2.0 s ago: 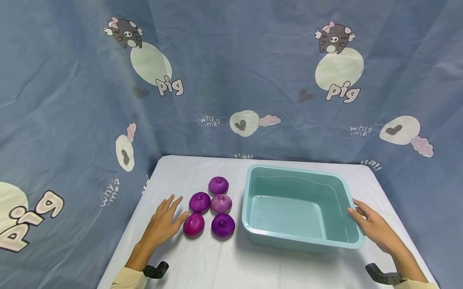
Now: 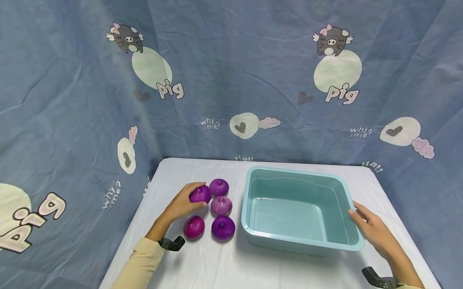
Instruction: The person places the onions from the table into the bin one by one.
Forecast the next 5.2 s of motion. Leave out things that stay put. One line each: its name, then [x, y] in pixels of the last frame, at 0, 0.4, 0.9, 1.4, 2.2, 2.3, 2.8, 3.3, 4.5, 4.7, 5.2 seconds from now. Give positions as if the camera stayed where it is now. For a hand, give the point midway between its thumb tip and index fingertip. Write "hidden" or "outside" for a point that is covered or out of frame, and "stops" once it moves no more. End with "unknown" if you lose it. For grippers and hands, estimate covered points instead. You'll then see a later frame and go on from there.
purple onion: [200, 194] [214, 187] [240, 179] [271, 185] [303, 194] [304, 197] [317, 214] [319, 226] [317, 235] stops
left hand: [200, 192] [213, 186] [238, 177] [269, 185] [300, 193] [302, 196] [313, 213] [314, 227] [321, 227] [324, 216] [279, 185]

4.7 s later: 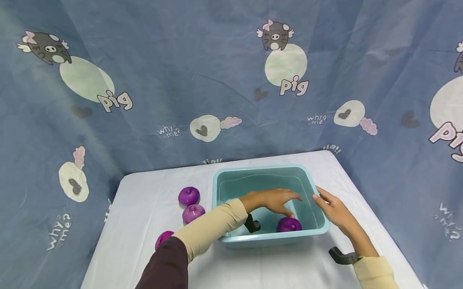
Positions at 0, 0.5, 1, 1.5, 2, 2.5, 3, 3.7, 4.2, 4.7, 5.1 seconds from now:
magenta onion: [166, 241] [166, 241] [166, 241] [166, 241] [164, 242] [165, 242] [165, 241] [169, 220] [186, 203] [206, 189] [234, 185]
left hand: [291, 208] [242, 186] [192, 191] [178, 207] [164, 237] [165, 239] [164, 238] [170, 218] [185, 202] [205, 188] [232, 185]

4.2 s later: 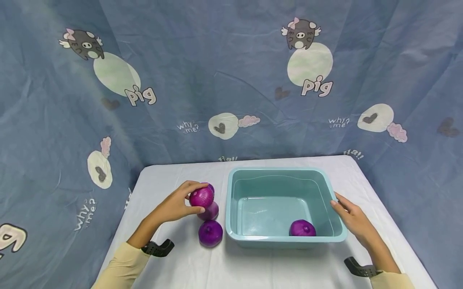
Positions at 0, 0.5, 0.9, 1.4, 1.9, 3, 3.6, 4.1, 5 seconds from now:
magenta onion: [202, 197] [222, 184] [250, 182] [277, 189] [293, 191] [300, 202] [300, 206] [301, 207] [295, 206]
left hand: [200, 197] [220, 184] [247, 184] [275, 190] [289, 193] [296, 203] [296, 206] [296, 208] [289, 195]

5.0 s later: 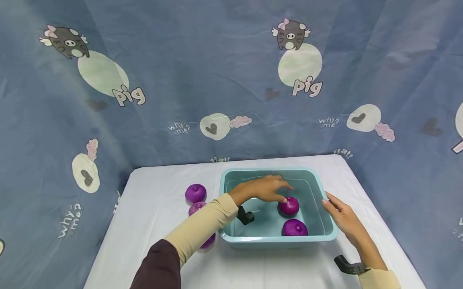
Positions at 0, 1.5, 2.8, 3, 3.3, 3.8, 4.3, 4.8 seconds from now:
dark purple onion: [208, 241] [199, 235] [198, 235] [197, 235] [197, 229] [195, 211] [209, 197] [230, 192]
left hand: [281, 195] [198, 228] [198, 232] [197, 231] [197, 226] [194, 209] [209, 196] [231, 190]

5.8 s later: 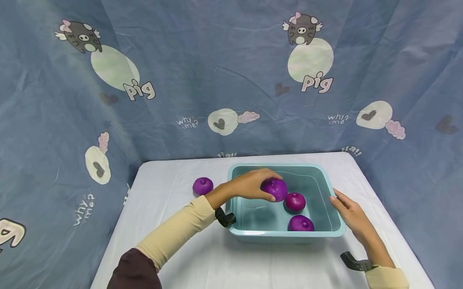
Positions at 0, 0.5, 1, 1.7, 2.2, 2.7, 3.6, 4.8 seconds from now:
dark purple onion: [274, 189] [281, 200] [281, 211] [280, 224] [281, 224] [280, 225] [276, 223] [276, 223]
left hand: [272, 190] [277, 201] [277, 211] [274, 224] [274, 225] [274, 225] [282, 219] [202, 194]

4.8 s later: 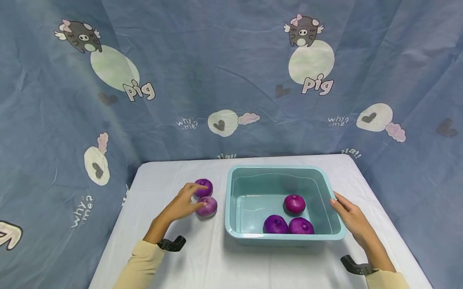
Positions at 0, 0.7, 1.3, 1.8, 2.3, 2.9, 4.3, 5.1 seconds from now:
pale pinkish-purple onion: [206, 207] [208, 208] [206, 206] [204, 191] [218, 179] [248, 181] [278, 199] [279, 205]
left hand: [201, 196] [204, 205] [202, 204] [202, 191] [215, 179] [245, 182] [272, 199] [272, 205]

